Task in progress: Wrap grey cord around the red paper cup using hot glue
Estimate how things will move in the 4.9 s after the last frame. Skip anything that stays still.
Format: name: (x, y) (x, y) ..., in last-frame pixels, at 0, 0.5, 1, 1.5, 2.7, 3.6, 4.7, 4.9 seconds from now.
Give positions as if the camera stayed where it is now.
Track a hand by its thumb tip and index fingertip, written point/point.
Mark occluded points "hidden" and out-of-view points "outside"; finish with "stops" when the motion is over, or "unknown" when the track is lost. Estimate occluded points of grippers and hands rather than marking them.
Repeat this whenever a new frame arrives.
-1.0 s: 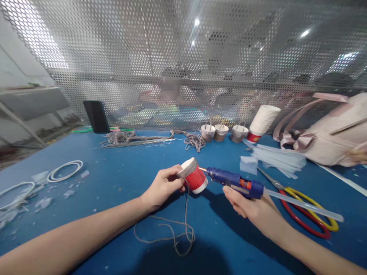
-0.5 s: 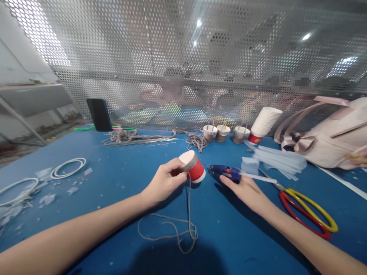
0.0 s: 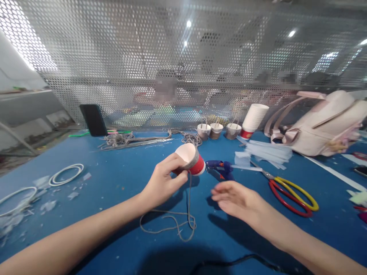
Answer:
red paper cup: (191, 159) (177, 165) (180, 202) (179, 218) (179, 221) (181, 219) (182, 224) (184, 223)
grey cord: (179, 220) (177, 223) (162, 224) (176, 203) (179, 208) (179, 209) (180, 213) (183, 207)
left hand: (185, 171)/(189, 176) (171, 171)/(177, 170) (174, 200)/(176, 198) (173, 217)/(173, 217) (174, 218)/(166, 231) (175, 219)/(167, 233) (173, 207)/(168, 232) (174, 203)/(180, 210)
right hand: (218, 205)/(215, 196) (184, 177)/(187, 182) (190, 192)/(187, 195) (186, 209)/(186, 214) (188, 217)/(187, 222) (189, 215)/(191, 220) (194, 215)/(185, 202) (193, 214)/(186, 203)

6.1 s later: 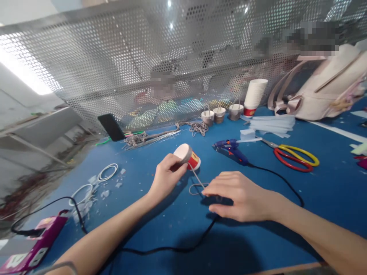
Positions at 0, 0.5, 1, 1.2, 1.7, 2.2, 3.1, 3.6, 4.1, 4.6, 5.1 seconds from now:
red paper cup: (188, 157) (175, 148) (173, 147) (171, 142) (172, 145) (174, 146) (182, 161) stops
blue hot glue gun: (230, 149) (230, 149) (219, 139) (200, 131) (194, 146) (197, 151) (197, 146) (197, 146) (196, 146) (195, 148) (196, 145)
grey cord: (198, 183) (194, 188) (193, 186) (193, 181) (186, 174) stops
left hand: (185, 165)/(185, 169) (172, 154)/(172, 157) (171, 151)/(170, 155) (169, 146)/(169, 148) (168, 147)/(169, 148) (171, 153)/(176, 149) (178, 152)/(184, 155) (178, 159)/(185, 154) (177, 158)/(185, 154) (181, 160)/(186, 159) (177, 160)/(186, 154)
right hand: (209, 206)/(202, 195) (237, 155)/(242, 155) (214, 146)/(214, 148) (195, 137)/(199, 143) (187, 150)/(191, 151) (190, 154)/(190, 153) (187, 154)/(187, 148) (187, 153)/(188, 148) (187, 154)/(187, 148) (186, 157)/(187, 150) (186, 152)/(188, 148)

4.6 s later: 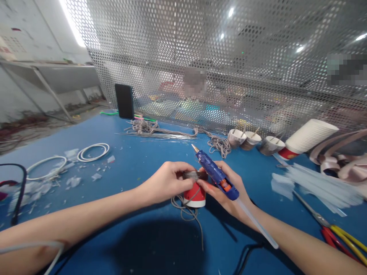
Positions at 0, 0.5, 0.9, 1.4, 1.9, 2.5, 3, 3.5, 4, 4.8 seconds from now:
red paper cup: (195, 189) (196, 188) (196, 189) (197, 182) (199, 167) (204, 191) (212, 200) (212, 201) stops
blue hot glue gun: (217, 176) (220, 171) (218, 172) (226, 163) (245, 182) (271, 266) (252, 267) (244, 264) (244, 267) (252, 262)
grey cord: (188, 210) (188, 208) (188, 208) (188, 208) (191, 204) (199, 219) (208, 231) (209, 234) (208, 234) (209, 238)
left hand: (192, 182)/(197, 183) (187, 181)/(200, 176) (190, 181)/(200, 180) (191, 179)/(197, 177) (195, 172)/(192, 176) (198, 199)/(195, 205) (208, 215)/(205, 217) (208, 215)/(204, 222) (206, 215)/(204, 222) (204, 214)/(203, 221)
right hand: (201, 183)/(206, 173) (204, 177)/(207, 171) (204, 179)/(207, 172) (211, 167)/(210, 163) (233, 195)/(236, 193) (254, 266)/(253, 270) (242, 269)/(247, 273) (240, 272)/(238, 267) (239, 273)/(239, 273) (244, 268)/(245, 266)

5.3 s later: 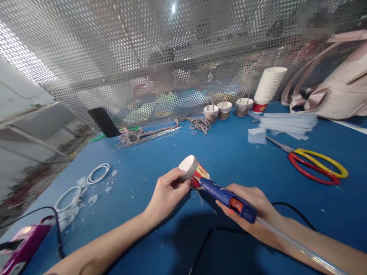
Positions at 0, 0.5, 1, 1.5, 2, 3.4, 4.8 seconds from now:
red paper cup: (194, 172) (194, 173) (195, 171) (195, 174) (195, 174) (193, 176) (184, 170)
blue hot glue gun: (228, 199) (230, 195) (226, 201) (233, 192) (235, 186) (232, 156) (236, 164)
grey cord: (197, 193) (198, 194) (198, 194) (199, 195) (199, 195) (198, 197) (185, 199)
left hand: (191, 181)/(191, 187) (191, 181)/(191, 187) (191, 180)/(192, 185) (190, 182)/(191, 185) (189, 182)/(191, 184) (184, 185)/(185, 187) (179, 186)/(185, 188)
right hand: (223, 203)/(225, 204) (222, 198)/(226, 202) (221, 203)/(223, 207) (223, 194)/(232, 202) (224, 191)/(236, 201) (228, 158)/(227, 160) (192, 192)/(190, 190)

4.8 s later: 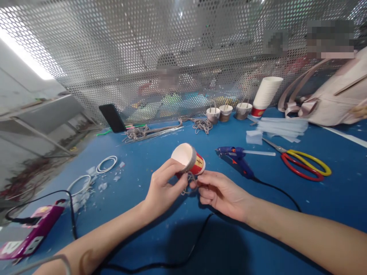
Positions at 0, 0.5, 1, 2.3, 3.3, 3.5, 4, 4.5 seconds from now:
red paper cup: (189, 160) (191, 167) (196, 178) (196, 180) (196, 178) (196, 179) (196, 176) (191, 168)
grey cord: (189, 183) (198, 186) (193, 170) (193, 171) (195, 172) (195, 173) (196, 175) (197, 184)
left hand: (185, 173)/(190, 175) (187, 175)/(190, 178) (192, 180)/(191, 185) (191, 180)/(188, 187) (187, 173)/(185, 190) (187, 174)/(183, 191) (192, 182)/(199, 184) (188, 174)/(188, 176)
right hand: (196, 178)/(194, 177) (198, 177)/(195, 181) (202, 172)/(202, 175) (203, 175)/(203, 180) (202, 173)/(205, 173) (200, 178)/(195, 166) (198, 180)/(196, 175) (202, 183)/(198, 182)

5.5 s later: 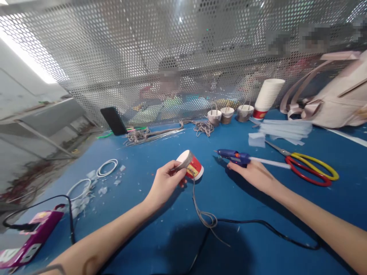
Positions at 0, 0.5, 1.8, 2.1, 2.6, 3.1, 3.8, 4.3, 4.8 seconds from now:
red paper cup: (191, 166) (192, 166) (195, 171) (195, 171) (195, 171) (197, 172) (197, 174) stops
blue hot glue gun: (233, 157) (228, 184) (229, 184) (228, 187) (229, 185) (233, 179) (234, 176) (234, 178) (236, 174)
left hand: (187, 170)/(188, 172) (191, 175)/(193, 173) (192, 176)/(193, 179) (192, 177)/(193, 179) (193, 177)/(194, 179) (193, 177)/(193, 179) (190, 178)/(192, 178) stops
right hand: (230, 163)/(229, 169) (220, 189)/(223, 192) (221, 188)/(226, 193) (221, 191)/(224, 194) (221, 188)/(227, 194) (223, 184)/(236, 193) (225, 183)/(234, 191) (225, 183)/(237, 194) (226, 180)/(238, 192)

